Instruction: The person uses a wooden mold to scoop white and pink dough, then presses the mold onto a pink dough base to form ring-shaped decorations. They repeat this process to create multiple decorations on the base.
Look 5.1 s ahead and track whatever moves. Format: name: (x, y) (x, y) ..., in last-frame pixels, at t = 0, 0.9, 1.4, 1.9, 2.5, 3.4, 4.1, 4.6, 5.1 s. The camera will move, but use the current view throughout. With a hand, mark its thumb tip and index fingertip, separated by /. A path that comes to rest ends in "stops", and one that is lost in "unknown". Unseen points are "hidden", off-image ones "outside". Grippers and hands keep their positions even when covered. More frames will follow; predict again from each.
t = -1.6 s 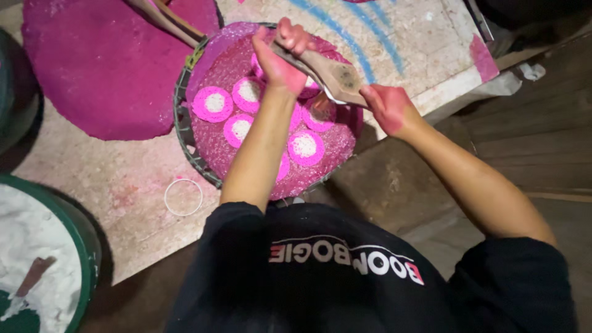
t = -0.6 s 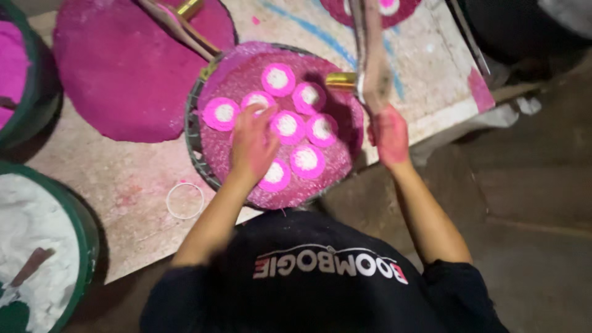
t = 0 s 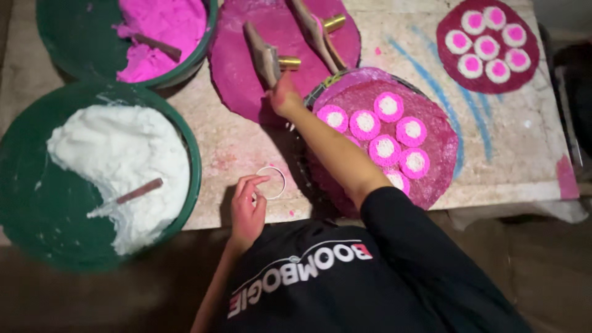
wooden dough press with brass nozzle: (267, 61) (276, 75) (276, 75) (276, 75) (276, 75) (276, 75) (282, 58) (398, 194) outside
thin white ring: (269, 183) (276, 186) (279, 187) (279, 187) (279, 187) (279, 187) (353, 183) (368, 184) (384, 185)
dark pink mat with nine white-centered pink rounds: (384, 148) (380, 152) (379, 139) (424, 132) (511, 114) (513, 91) stops
left hand: (259, 195)/(267, 179) (321, 168)/(316, 156) (332, 142)/(329, 131) (407, 113)/(411, 94) (490, 82)/(496, 70) (271, 179)/(254, 174) (340, 180)/(336, 178) (443, 223)/(444, 197) outside/(552, 324)
right hand: (266, 92)/(280, 76) (448, 132)/(451, 125) (447, 115)/(453, 113) (522, 91)/(525, 87) outside (375, 70)/(377, 63) (287, 89)/(294, 69) (465, 204)/(457, 183) outside

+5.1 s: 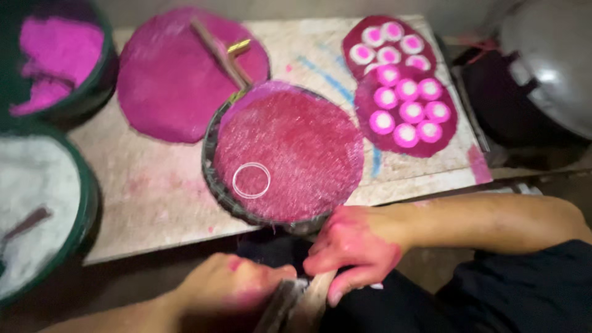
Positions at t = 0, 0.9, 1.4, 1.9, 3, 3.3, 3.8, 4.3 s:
wooden dough press with brass nozzle: (298, 303) outside outside outside outside outside outside outside
wooden spatula coated in white dough: (22, 228) (22, 228) outside hidden outside (0, 219) outside outside
left hand: (281, 303)/(288, 291) (9, 299)/outside outside outside outside outside outside outside
right hand: (340, 306)/(336, 273) (20, 232)/outside outside outside outside outside outside outside

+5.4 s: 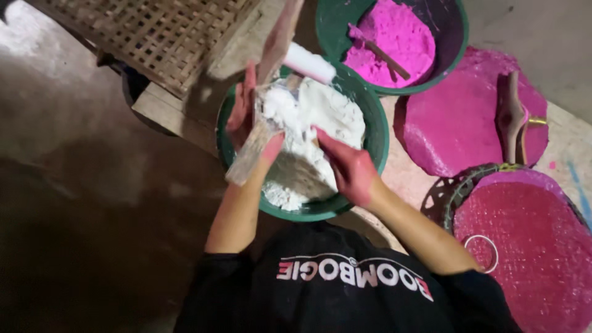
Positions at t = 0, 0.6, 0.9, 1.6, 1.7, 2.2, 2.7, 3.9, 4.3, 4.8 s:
wooden dough press with brass nozzle: (268, 106) (268, 98) (248, 89) (586, 289) outside outside outside outside (588, 255) (572, 237)
thin white ring: (480, 254) (480, 254) (480, 254) (480, 254) (480, 254) (487, 254) (494, 253) (557, 255) stops
wooden spatula coated in white dough: (314, 139) (318, 156) (305, 155) (340, 178) stops
left hand: (284, 102)/(258, 71) (281, 106)/(244, 74) (263, 119)/(268, 115) (550, 293)/(551, 269) (550, 298)/(556, 275) (563, 293)/(565, 256) (507, 235)/(506, 231) (541, 189)/(556, 191) (522, 188)/(538, 192) (526, 167)/(535, 176)
right hand: (329, 157)/(317, 129) (336, 171)/(325, 153) (325, 162)/(320, 137) outside outside outside outside outside outside outside/(582, 284)

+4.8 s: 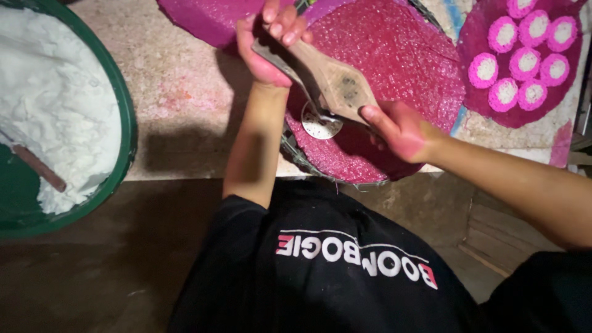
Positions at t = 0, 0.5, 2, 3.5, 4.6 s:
wooden dough press with brass nozzle: (335, 88) (414, 98) (336, 58) (429, 25) (384, 326)
thin white ring: (322, 118) (322, 118) (322, 118) (317, 75) (328, 50)
left hand: (251, 15)/(267, 25) (330, 85)/(325, 54) outside/(266, 1) (335, 76)/(313, 33) (359, 323)/(383, 307)
right hand: (365, 108)/(369, 130) (455, 118)/(430, 145) (367, 70)/(373, 102) (459, 60)/(442, 88) outside/(461, 295)

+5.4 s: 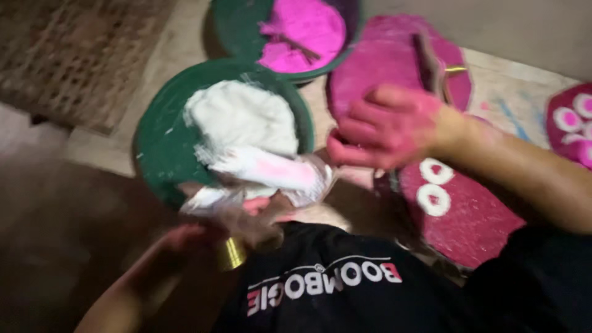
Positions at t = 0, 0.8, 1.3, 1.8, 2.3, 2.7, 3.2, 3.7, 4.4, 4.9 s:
wooden dough press with brass nozzle: (245, 199) (147, 171) (150, 179) (142, 169) (200, 151) (176, 161) (197, 165) (188, 164) (160, 134) (116, 108)
wooden spatula coated in white dough: hidden (235, 140) (230, 127) (228, 169) (240, 142) (261, 142) (263, 153) (257, 155) (250, 127) (238, 173)
left hand: (253, 214)/(266, 218) (171, 169)/(154, 161) (177, 177)/(174, 174) (166, 165)/(144, 155) (213, 161)/(198, 126) (204, 166)/(194, 143) (217, 170)/(198, 135) (205, 160)/(183, 120) (191, 134)/(140, 96) (149, 121)/(149, 119)
right hand: (341, 136)/(338, 134) (250, 144)/(246, 137) (236, 136)/(235, 122) (228, 173)/(234, 174) (263, 147)/(246, 137) (265, 144)/(260, 137) (240, 172)/(230, 159) (243, 167)/(234, 153) (245, 142)/(229, 122) (242, 172)/(224, 152)

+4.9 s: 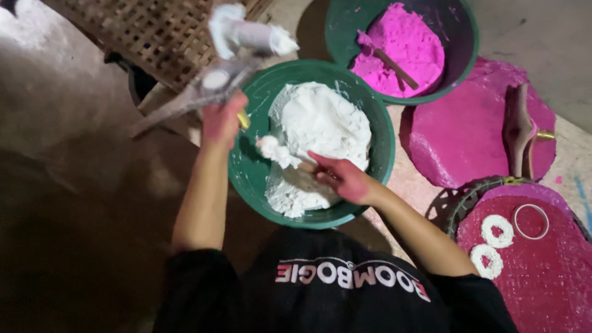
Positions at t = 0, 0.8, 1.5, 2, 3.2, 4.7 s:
wooden dough press with brass nozzle: (217, 79) (512, 280) (587, 283) outside (550, 235) (553, 191)
round woven tray lined with pink mats: (527, 254) (527, 254) (535, 243) (499, 237) (575, 216) (575, 216)
wooden spatula coated in white dough: (303, 166) (295, 151) stops
left hand: (243, 98)/(241, 95) (486, 283)/(495, 256) (534, 183)/(529, 164) (438, 204)/(440, 191) (542, 151)/(580, 167) (525, 124)/(536, 134)
right hand: (320, 169)/(307, 144) outside outside/(571, 310) outside (573, 286)/(506, 279) (575, 220)/(548, 229)

